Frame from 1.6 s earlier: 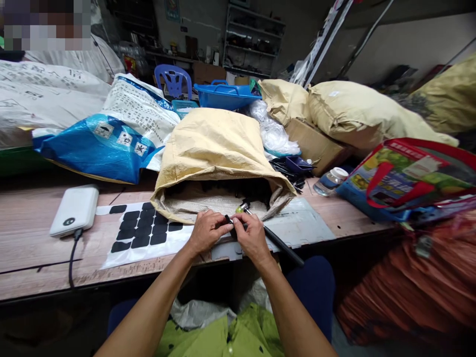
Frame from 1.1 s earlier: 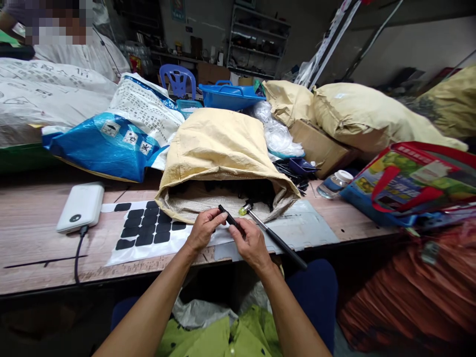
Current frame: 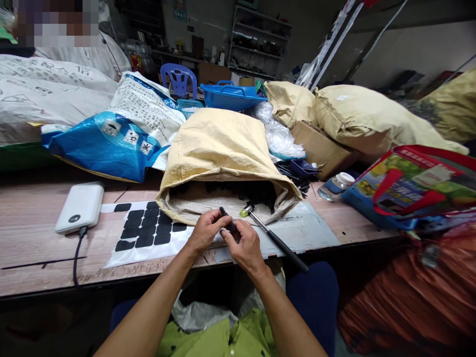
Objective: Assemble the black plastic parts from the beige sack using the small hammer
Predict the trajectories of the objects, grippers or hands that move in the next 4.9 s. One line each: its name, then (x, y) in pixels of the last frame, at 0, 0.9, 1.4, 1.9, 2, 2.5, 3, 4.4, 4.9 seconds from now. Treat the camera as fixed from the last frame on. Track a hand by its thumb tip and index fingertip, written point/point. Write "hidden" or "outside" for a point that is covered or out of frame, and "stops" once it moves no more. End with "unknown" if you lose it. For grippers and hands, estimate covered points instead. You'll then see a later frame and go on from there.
black plastic part: (229, 223) (228, 224) (233, 228) (233, 227) (232, 227) (229, 229) (226, 298) hidden hidden
left hand: (231, 217)/(228, 223) (233, 222)/(230, 222) (231, 231)/(228, 225) (232, 232)/(230, 226) (232, 232)/(230, 226) (233, 235)/(229, 226) (224, 302)/(229, 295) unknown
right hand: (223, 230)/(229, 234) (229, 229)/(231, 237) (234, 232)/(235, 233) (237, 230)/(234, 228) (238, 230)/(234, 227) (239, 231)/(234, 224) (242, 227)/(240, 220) (240, 230)/(235, 226) (241, 229)/(236, 225)

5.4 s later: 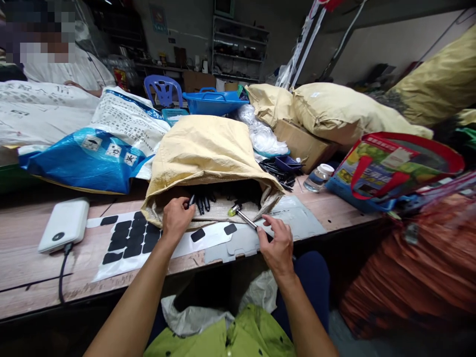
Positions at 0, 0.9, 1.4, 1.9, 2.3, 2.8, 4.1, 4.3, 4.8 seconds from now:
small hammer: (263, 234) (253, 247) (254, 248) (261, 233) stops
black plastic part: (190, 202) (218, 231) (219, 231) (219, 231) (221, 230) (222, 231) (219, 232) (218, 265) hidden
left hand: (193, 205)/(191, 202) (220, 234)/(222, 228) (220, 234)/(222, 229) (219, 233)/(221, 229) (219, 229)/(222, 231) (219, 229)/(219, 236) (216, 225)/(217, 235) (208, 220)/(214, 225) (205, 216)/(207, 215)
right hand: (260, 228)/(259, 218) (253, 246)/(246, 230) (250, 246)/(242, 229) (258, 231)/(250, 217) (237, 233)/(233, 219) (222, 233)/(220, 232) (225, 232)/(223, 235) (226, 264)/(221, 262) (223, 292)/(217, 287)

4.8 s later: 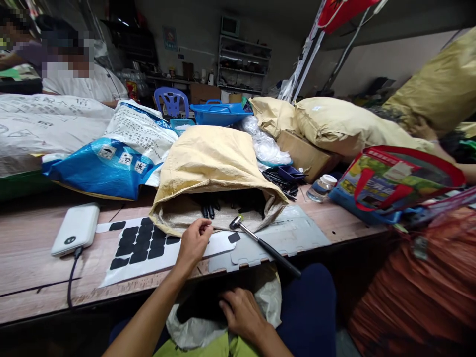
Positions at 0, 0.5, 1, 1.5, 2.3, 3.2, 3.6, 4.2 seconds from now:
small hammer: (265, 245) (263, 244) (260, 247) (253, 255) (266, 242) stops
black plastic part: hidden (203, 211) (221, 237) (221, 238) (220, 236) (221, 235) (219, 237) (220, 241)
left hand: (210, 224)/(212, 223) (206, 215)/(201, 216) (222, 241)/(224, 235) (220, 242)/(223, 236) (221, 239)/(223, 236) (221, 239)/(222, 241) (216, 241)/(218, 243) (221, 243)/(222, 242)
right hand: (226, 304)/(220, 298) (256, 240)/(256, 233) (258, 243)/(254, 240) (250, 253)/(243, 237) (259, 235)/(253, 228) (225, 234)/(224, 238) (224, 234)/(225, 244) (224, 237)/(224, 244)

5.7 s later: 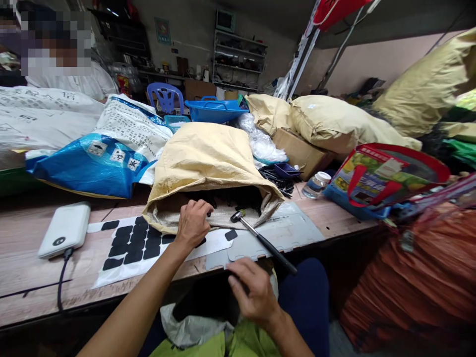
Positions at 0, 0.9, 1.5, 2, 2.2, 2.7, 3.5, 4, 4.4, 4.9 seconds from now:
small hammer: (262, 239) (262, 246) (251, 255) (246, 259) (260, 239) stops
black plastic part: (208, 210) (219, 229) (220, 231) (217, 231) (218, 229) (219, 229) (220, 229) (221, 226) (220, 227) hidden
left hand: (202, 220)/(213, 216) (223, 233)/(223, 226) (223, 234)/(222, 231) (218, 236)/(220, 233) (220, 234)/(223, 230) (222, 232)/(226, 230) (220, 228)/(221, 233) (220, 225)/(219, 235) (215, 216)/(220, 227) (205, 204)/(213, 200)
right hand: (235, 278)/(227, 265) (257, 244)/(257, 239) (248, 252)/(241, 231) (242, 253)/(233, 234) (255, 237)/(248, 222) (237, 230)/(232, 218) (224, 228)/(222, 233) (222, 227)/(221, 226) (229, 224)/(225, 228) (227, 292)/(223, 290)

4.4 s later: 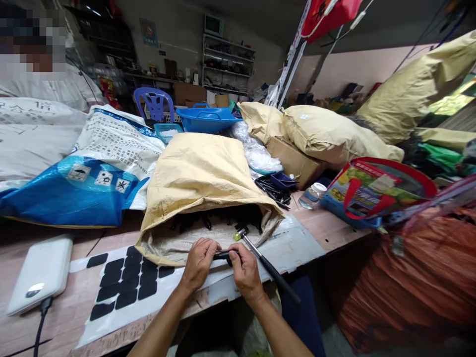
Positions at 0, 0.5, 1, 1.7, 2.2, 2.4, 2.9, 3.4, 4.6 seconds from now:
small hammer: (265, 262) (265, 262) (265, 262) (264, 260) (256, 282) (255, 280) (249, 288) (261, 258) (261, 259)
black plastic part: hidden (207, 224) (214, 242) (219, 259) (216, 262) (217, 262) (215, 262) (218, 262) (218, 269)
left hand: (216, 242)/(220, 253) (203, 225)/(211, 220) (212, 245)/(213, 240) (218, 264)/(219, 256) (219, 264)/(220, 257) (220, 265)/(220, 258) (220, 267)/(219, 259) (216, 265)/(219, 261) (214, 267)/(219, 268)
right hand: (231, 251)/(227, 254) (232, 327)/(228, 325) (232, 334)/(222, 328) (261, 260)/(261, 258) (255, 281)/(246, 262) (255, 284)/(244, 261) (252, 287)/(238, 266) (260, 257)/(249, 243) (221, 272)/(220, 273)

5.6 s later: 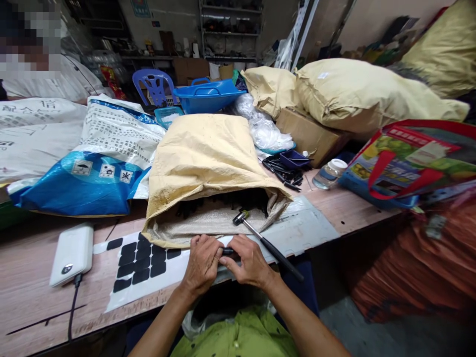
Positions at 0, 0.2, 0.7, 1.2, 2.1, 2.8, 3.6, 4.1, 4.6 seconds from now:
black plastic part: (226, 252) (226, 252) (226, 250) (225, 250) (227, 251) (223, 246) (221, 247) (224, 248) (232, 279)
left hand: (220, 248)/(224, 253) (220, 249)/(224, 254) (220, 246)/(222, 256) (219, 243)/(219, 256) (222, 246)/(218, 259) (225, 253)/(225, 244) (227, 251)/(225, 245) (225, 250)/(226, 250) (234, 283)/(234, 281)
right hand: (222, 258)/(226, 254) (222, 255)/(226, 255) (222, 260)/(227, 255) (231, 254)/(230, 250) (226, 258)/(225, 250) (229, 249)/(226, 242) (231, 252)/(226, 241) (228, 252)/(227, 246) (241, 239)/(236, 233)

